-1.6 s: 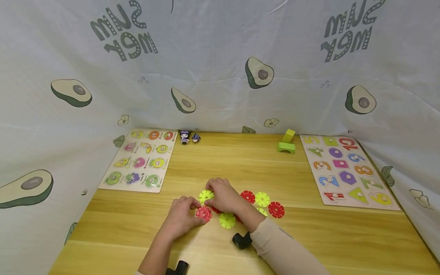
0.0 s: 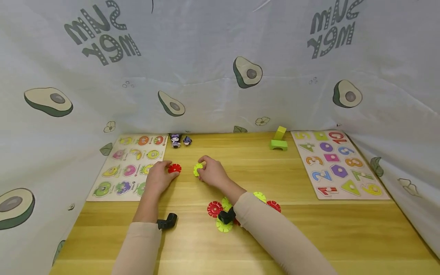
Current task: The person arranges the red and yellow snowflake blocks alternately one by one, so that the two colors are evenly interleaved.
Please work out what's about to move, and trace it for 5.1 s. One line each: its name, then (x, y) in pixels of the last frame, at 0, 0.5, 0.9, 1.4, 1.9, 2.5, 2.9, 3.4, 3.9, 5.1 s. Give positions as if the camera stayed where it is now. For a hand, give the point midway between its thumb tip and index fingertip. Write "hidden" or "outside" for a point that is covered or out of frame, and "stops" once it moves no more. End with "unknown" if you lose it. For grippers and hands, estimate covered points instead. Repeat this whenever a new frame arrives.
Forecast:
yellow snowflake block: (199, 170) (189, 165) (184, 164) stops
red snowflake block: (214, 209) (214, 209) (214, 209) (214, 209) (214, 209) (215, 209) (212, 195) (201, 168) (197, 165) (197, 164)
left hand: (182, 168) (178, 166) (179, 165) (190, 165) (195, 165) stops
right hand: (205, 167) (197, 164) (193, 164) (201, 170) (222, 203) (222, 209) (218, 192) (209, 166) (207, 162) (229, 204)

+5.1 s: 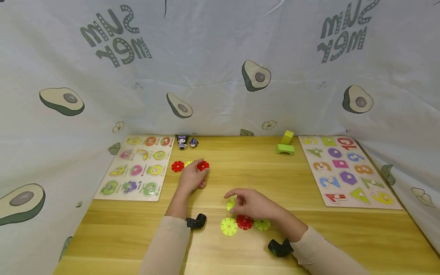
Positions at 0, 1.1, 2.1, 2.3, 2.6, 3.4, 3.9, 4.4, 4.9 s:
yellow snowflake block: (229, 226) (231, 228) (218, 171) (216, 168) stops
left hand: (214, 165) (214, 166) (213, 166) (213, 167) (213, 167) (221, 166) (226, 166) stops
right hand: (235, 207) (236, 232) (226, 169) (225, 166) (226, 166) (236, 178) (253, 221) (254, 226) (252, 221)

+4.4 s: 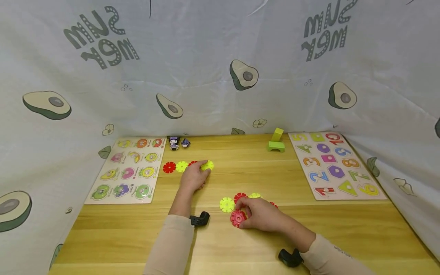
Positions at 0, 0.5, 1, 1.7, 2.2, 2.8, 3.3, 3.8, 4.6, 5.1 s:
red snowflake block: (238, 218) (237, 217) (232, 179) (220, 165) stops
yellow snowflake block: (227, 205) (227, 205) (227, 205) (227, 205) (227, 205) (227, 205) (227, 204) (228, 206) (238, 171) (234, 165)
left hand: (217, 166) (217, 166) (217, 166) (217, 166) (217, 166) (227, 165) stops
right hand: (246, 222) (245, 217) (240, 178) (230, 163) (230, 163) (234, 192) (233, 206) (235, 209) (247, 170) (244, 165)

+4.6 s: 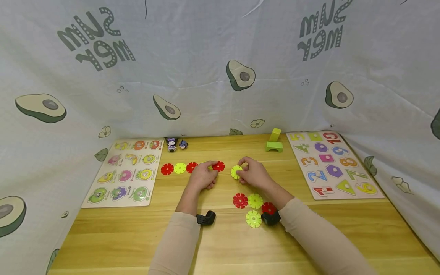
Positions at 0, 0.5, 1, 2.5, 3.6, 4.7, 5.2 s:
yellow snowflake block: (236, 172) (232, 166) stops
red snowflake block: (240, 200) (240, 200) (240, 200) (247, 183) (243, 166) stops
left hand: (227, 167) (227, 168) (227, 168) (241, 166) (241, 166) (257, 165) (256, 166)
right hand: (245, 170) (242, 165) (243, 166) (253, 182) (254, 161) (262, 201) (264, 202)

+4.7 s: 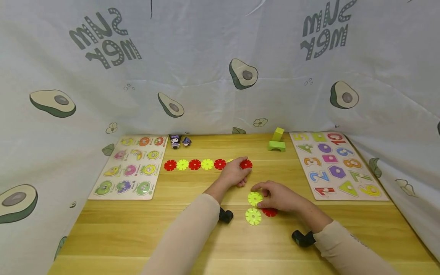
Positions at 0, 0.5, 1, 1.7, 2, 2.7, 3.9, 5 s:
yellow snowflake block: (255, 199) (256, 199) (261, 182) (258, 164) stops
red snowflake block: (270, 211) (270, 211) (270, 211) (270, 211) (270, 211) (270, 211) (272, 205) (269, 165)
left hand: (258, 164) (258, 165) (258, 165) (258, 165) (258, 165) (269, 167) stops
right hand: (262, 199) (264, 200) (270, 180) (270, 163) (269, 163) (280, 204) (281, 202) (280, 164)

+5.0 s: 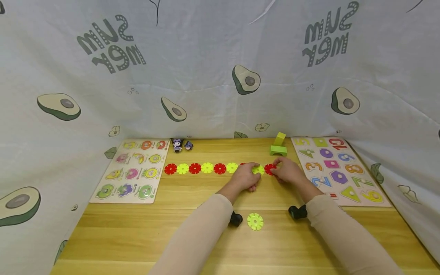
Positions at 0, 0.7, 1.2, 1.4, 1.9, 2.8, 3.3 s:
yellow snowflake block: (255, 222) (255, 222) (255, 222) (255, 222) (261, 222) (285, 168) (284, 170)
left hand: (269, 171) (274, 171) (281, 170) stops
right hand: (282, 169) (278, 197) (266, 225) (265, 224) (274, 220) (297, 168) (297, 165)

